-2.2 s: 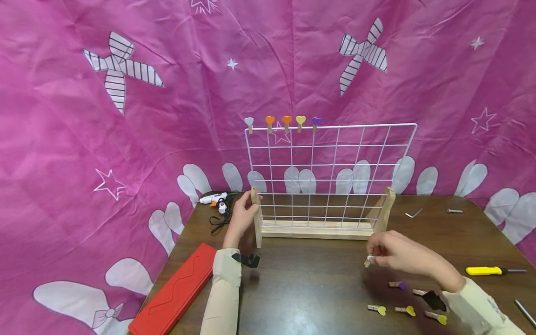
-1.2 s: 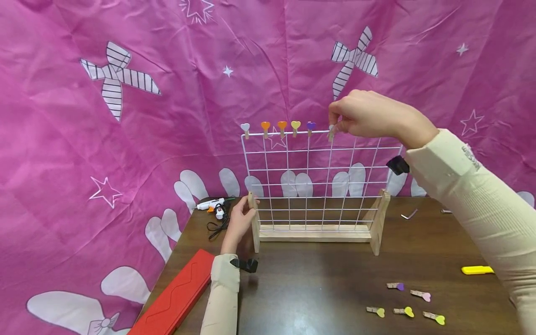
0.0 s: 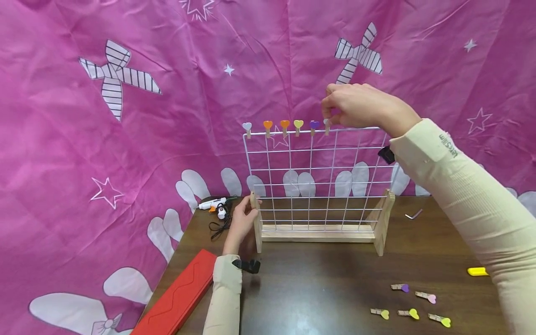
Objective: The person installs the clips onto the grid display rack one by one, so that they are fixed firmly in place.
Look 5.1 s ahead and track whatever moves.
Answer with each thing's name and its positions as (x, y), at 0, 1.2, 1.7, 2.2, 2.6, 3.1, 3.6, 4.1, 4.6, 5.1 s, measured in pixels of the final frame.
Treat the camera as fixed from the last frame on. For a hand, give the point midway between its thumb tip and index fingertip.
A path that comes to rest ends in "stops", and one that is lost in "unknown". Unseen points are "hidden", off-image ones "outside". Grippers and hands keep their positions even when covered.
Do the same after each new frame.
purple heart clip: (401, 288) (401, 288) (401, 288) (401, 288) (403, 289) (394, 275) (379, 225) (363, 155) (346, 122) (343, 124)
right hand: (329, 125) (394, 197) (397, 250) (402, 286) (403, 290) (398, 275) (379, 223) (364, 151) (348, 118) (347, 119)

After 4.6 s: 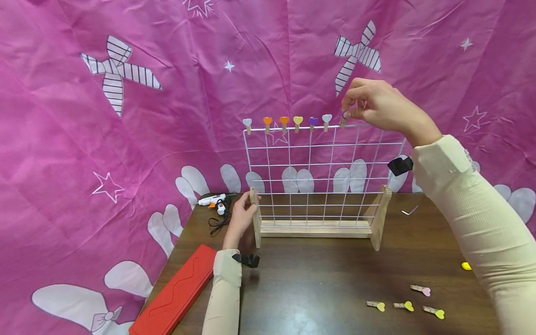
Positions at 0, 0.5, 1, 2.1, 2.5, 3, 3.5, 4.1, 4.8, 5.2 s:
pink heart clip: (421, 289) (421, 289) (421, 289) (421, 289) (421, 289) (419, 288) (419, 289) (408, 269) (370, 204) (360, 156)
right hand: (346, 115) (345, 116) (373, 141) (393, 247) (413, 278) (421, 291) (422, 293) (404, 271) (371, 205) (366, 155)

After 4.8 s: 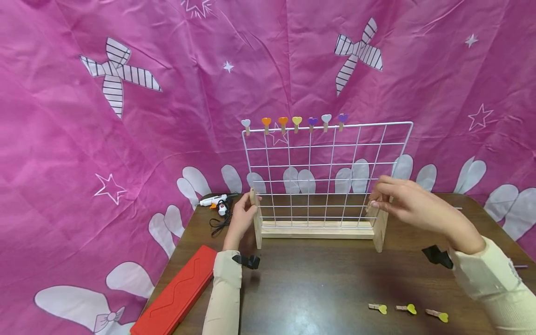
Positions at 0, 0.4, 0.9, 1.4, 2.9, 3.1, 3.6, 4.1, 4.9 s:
pink heart clip: (370, 206) (360, 156) (359, 118) stops
yellow heart clip: (379, 307) (379, 307) (379, 307) (379, 307) (379, 307) (379, 307) (375, 308) (376, 309) (380, 293)
right hand: (372, 206) (366, 155) (363, 117) (359, 122) (376, 229) (373, 257) (375, 311) (381, 313) (379, 293)

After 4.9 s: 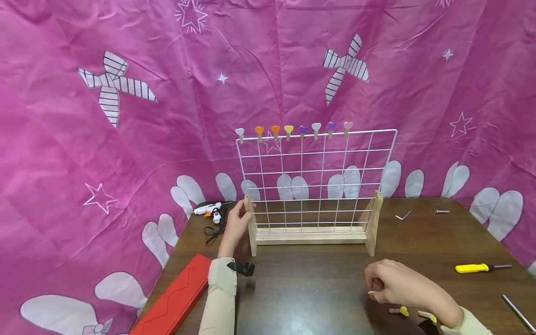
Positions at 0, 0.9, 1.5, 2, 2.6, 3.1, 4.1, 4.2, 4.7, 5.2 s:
yellow heart clip: (372, 294) (368, 151) (363, 127) stops
right hand: (371, 294) (372, 148) (365, 121) (373, 128) (384, 180) (385, 237) (395, 310) (397, 313) (403, 315) (403, 316)

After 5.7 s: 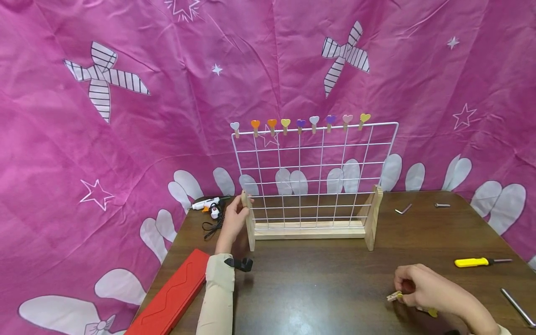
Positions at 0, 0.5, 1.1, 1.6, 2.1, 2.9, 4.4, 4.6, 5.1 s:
yellow heart clip: (395, 297) (385, 249) (388, 161) (382, 116) (376, 120) stops
right hand: (400, 297) (390, 247) (394, 158) (386, 112) (377, 116) (412, 152) (431, 317) stops

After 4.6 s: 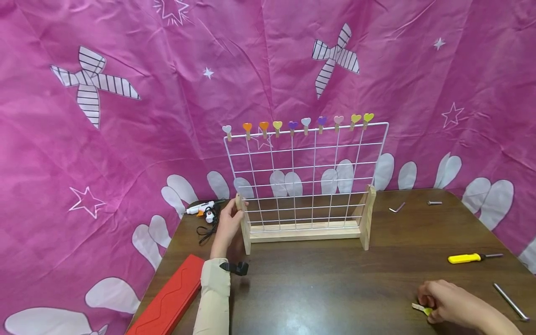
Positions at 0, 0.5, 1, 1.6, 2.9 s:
yellow heart clip: (422, 309) (420, 308) (418, 302) (404, 257) (380, 118)
right hand: (425, 314) (427, 314) (427, 308) (404, 258) (384, 114)

